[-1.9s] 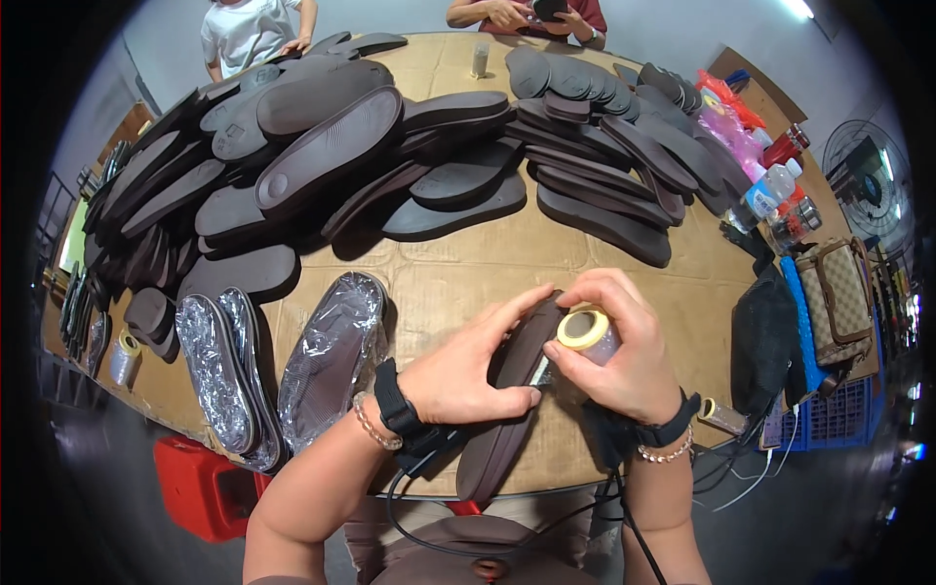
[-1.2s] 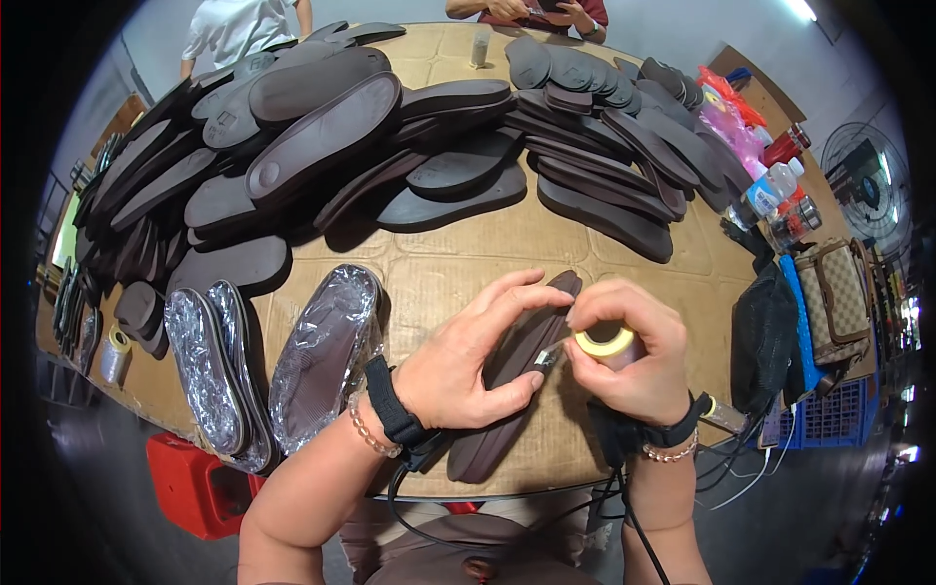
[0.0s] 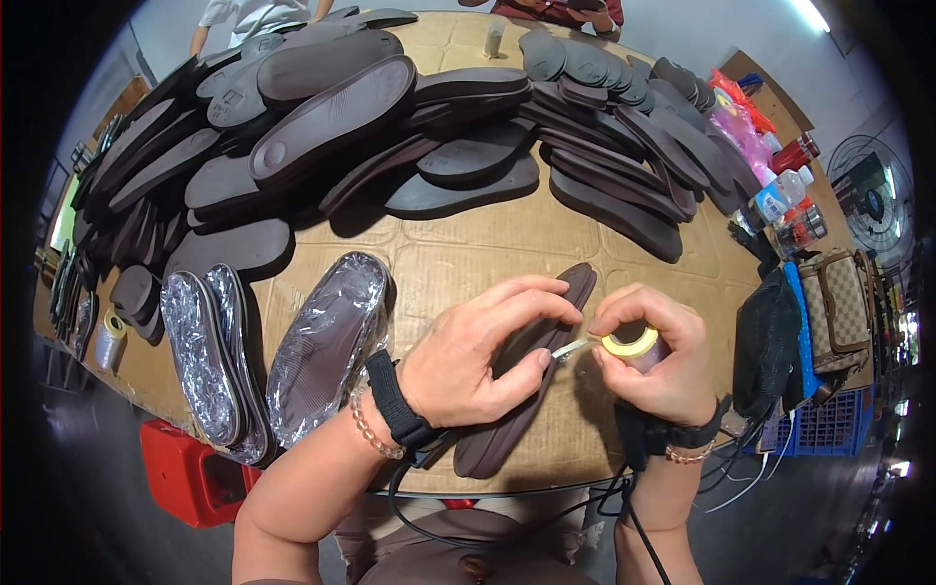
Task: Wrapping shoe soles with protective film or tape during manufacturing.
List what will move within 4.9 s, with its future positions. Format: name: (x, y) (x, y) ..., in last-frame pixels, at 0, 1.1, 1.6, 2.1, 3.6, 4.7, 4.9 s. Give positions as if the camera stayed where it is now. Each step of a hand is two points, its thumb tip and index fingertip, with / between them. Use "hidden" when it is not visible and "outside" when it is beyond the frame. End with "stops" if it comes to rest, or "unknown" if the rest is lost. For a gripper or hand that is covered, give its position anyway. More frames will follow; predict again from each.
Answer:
roll of clear film with yellow tape edge: (635, 345) (630, 345) (626, 335) (632, 336) (627, 335) stops
right hand: (596, 353)/(602, 327) (593, 347)/(602, 324) (583, 334)/(597, 315) (591, 337)/(600, 321) (590, 334)/(598, 318) (579, 328)/(595, 312) (580, 327)/(597, 310)

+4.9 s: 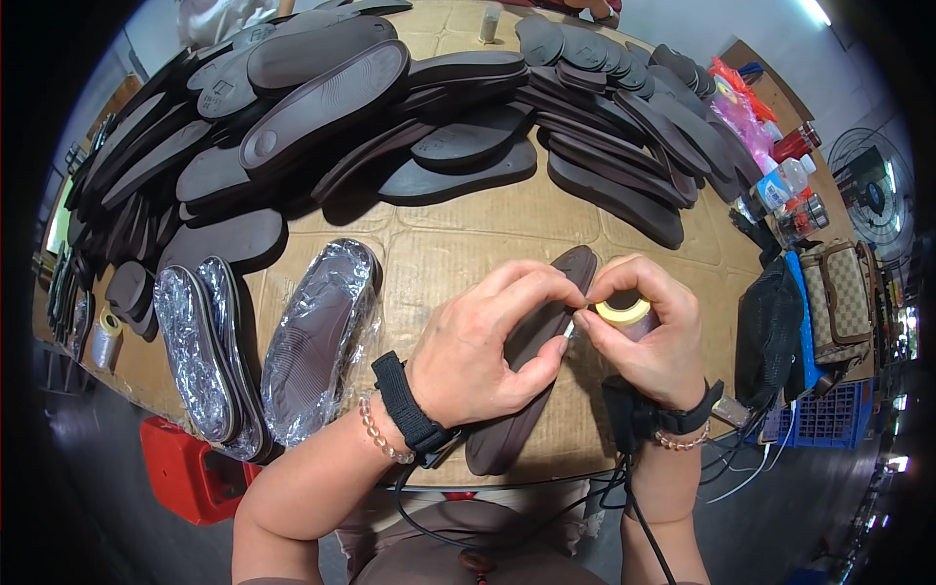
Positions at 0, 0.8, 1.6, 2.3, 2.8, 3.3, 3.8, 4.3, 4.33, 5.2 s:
roll of clear film with yellow tape edge: (627, 314) (621, 312) (627, 313) (628, 308) (627, 309) (633, 312) (649, 313) (637, 317) stops
right hand: (580, 314)/(598, 296) (574, 312)/(593, 294) (578, 304)/(599, 288) (582, 299)/(600, 283) (584, 301)/(601, 286) (592, 302)/(608, 287) (603, 310)/(619, 292) (597, 312)/(609, 295) stops

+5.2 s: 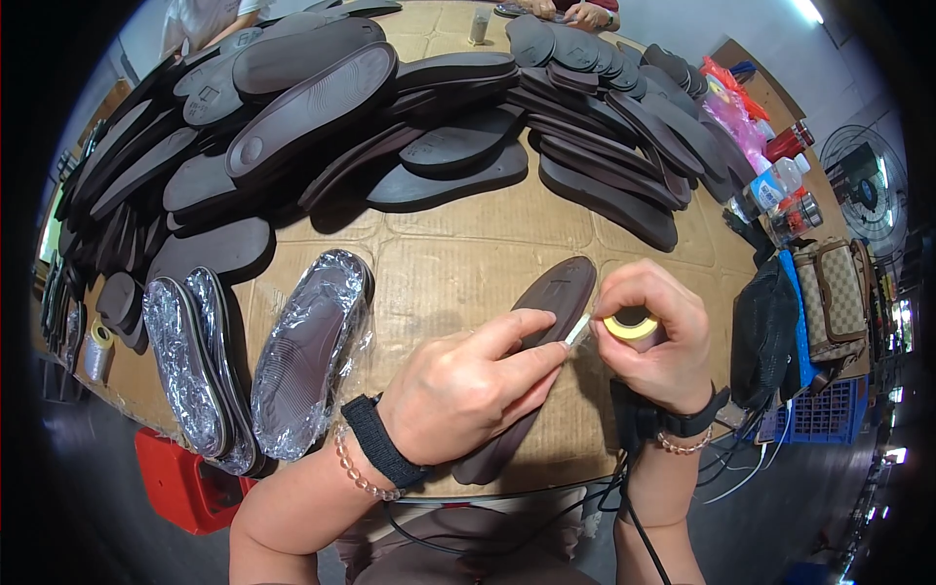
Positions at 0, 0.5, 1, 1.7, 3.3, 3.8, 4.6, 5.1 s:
pair of dark brown shoe soles: (528, 370) (527, 370) (528, 368) (518, 367) (494, 392) (500, 396) stops
roll of clear film with yellow tape edge: (635, 326) (632, 319) (629, 316) (611, 291) (569, 298) (574, 307) (606, 286) (600, 284)
left hand: (544, 378)/(566, 347) (541, 378)/(563, 347) (540, 378)/(561, 348) (532, 352)/(539, 337) (527, 340)/(525, 276) (529, 355)/(530, 268) (520, 370)/(535, 273) (519, 372)/(533, 276)
right hand: (594, 325)/(604, 306) (586, 315)/(604, 298) (586, 311)/(602, 295) (570, 297)/(571, 258) (536, 321)/(549, 274) (541, 327)/(554, 275) (560, 301)/(600, 244) (555, 299)/(594, 244)

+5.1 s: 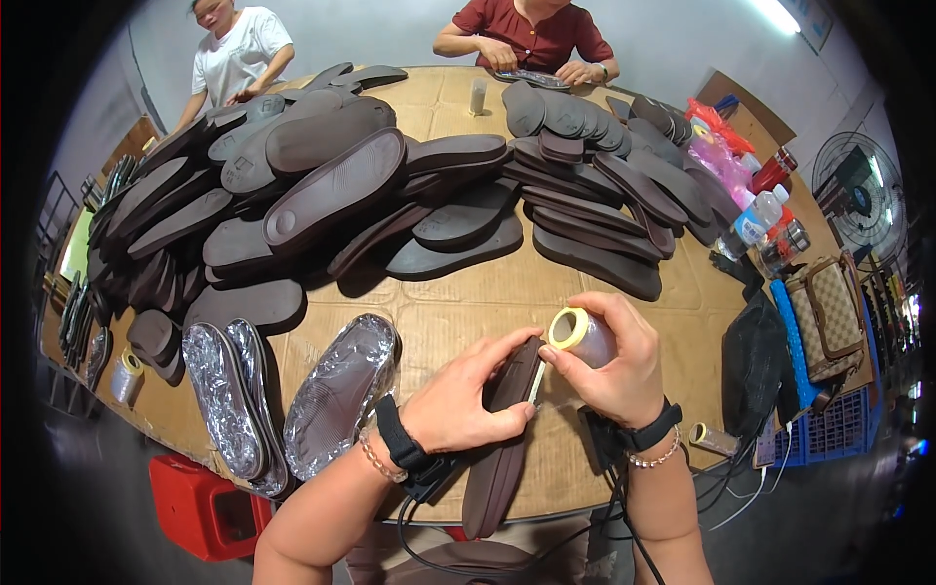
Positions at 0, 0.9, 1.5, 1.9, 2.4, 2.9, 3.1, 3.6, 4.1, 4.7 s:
pair of dark brown shoe soles: (503, 437) (501, 439) (494, 443) (501, 444) (505, 444) (502, 445) (504, 444) (535, 431) (536, 459) (539, 464)
roll of clear film with yellow tape edge: (584, 336) (579, 337) (569, 341) (596, 343) (607, 340) (597, 334) (597, 334) (648, 400) (656, 448) (669, 415)
left hand: (518, 414)/(530, 332) (516, 411)/(528, 335) (520, 396)/(535, 340) (532, 400)/(552, 335) (529, 423)/(549, 337) (525, 420)/(544, 335) (527, 420)/(543, 334) (538, 474)/(576, 365) (541, 492)/(576, 394) (545, 501)/(569, 398)
right hand: (546, 351)/(576, 303) (544, 349)/(572, 306) (543, 351)/(559, 308) (570, 353)/(585, 306) (568, 348)/(608, 298) (559, 345)/(596, 297) (559, 342)/(593, 297) (578, 424)/(647, 343) (592, 487)/(642, 401) (604, 428)/(679, 372)

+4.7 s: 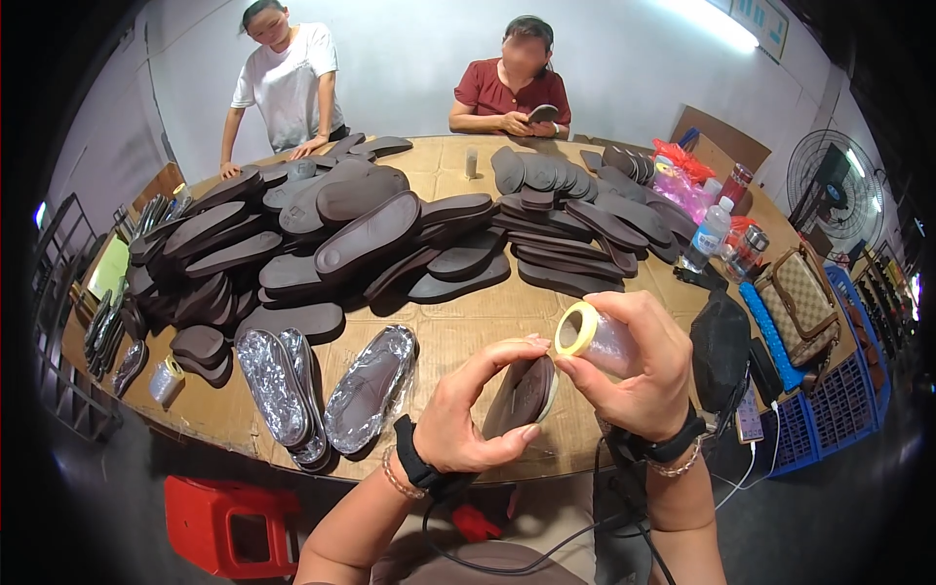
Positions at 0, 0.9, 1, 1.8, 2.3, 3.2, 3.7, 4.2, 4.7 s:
pair of dark brown shoe soles: (522, 398) (512, 462) (510, 463) (515, 454) (504, 439) (494, 411) (498, 402) (496, 344) (490, 348)
roll of clear film with yellow tape edge: (597, 338) (577, 438) (576, 443) (588, 417) (573, 422) (541, 451) (540, 440) (536, 358) (532, 368)
left hand: (531, 431)/(536, 347) (532, 509)/(528, 415) (533, 511)/(528, 417) (534, 504)/(541, 420) (524, 491)/(530, 419) (503, 505)/(499, 450) outside (513, 404)/(516, 313) (502, 410)/(507, 320)
right hand: (558, 357)/(590, 303) (552, 476)/(555, 411) (552, 479)/(556, 415) (544, 446)/(582, 387) (532, 442)/(571, 397) (520, 470)/(516, 425) (521, 455)/(522, 412) (510, 381)/(513, 336) (515, 393)/(512, 341)

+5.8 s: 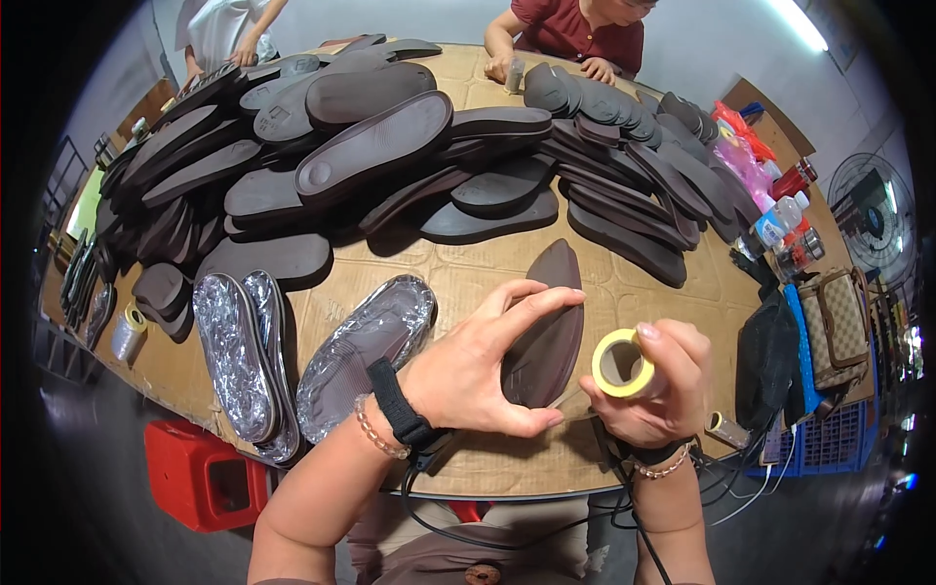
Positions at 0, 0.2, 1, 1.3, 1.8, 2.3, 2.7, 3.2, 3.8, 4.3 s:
roll of clear film with yellow tape edge: (630, 367) (626, 354) (593, 354) (596, 357) (619, 334) (611, 329) (593, 329) (600, 323) (610, 320) (621, 302)
left hand: (548, 422)/(581, 294) (551, 423)/(578, 293) (549, 400)/(567, 308) (552, 400)/(565, 314) (553, 406)/(569, 312) (555, 409)/(571, 311) (546, 392)/(560, 305) (555, 368)/(559, 297) (554, 358)/(575, 275) (553, 369)/(572, 277)
right hand: (567, 378)/(640, 330) (571, 360)/(630, 312) (555, 365)/(589, 308) (562, 374)/(586, 308) (580, 342)/(621, 293) (574, 340)/(617, 295) (561, 339)/(600, 295) (564, 340)/(599, 287) (581, 340)/(599, 300) (578, 316)/(625, 276)

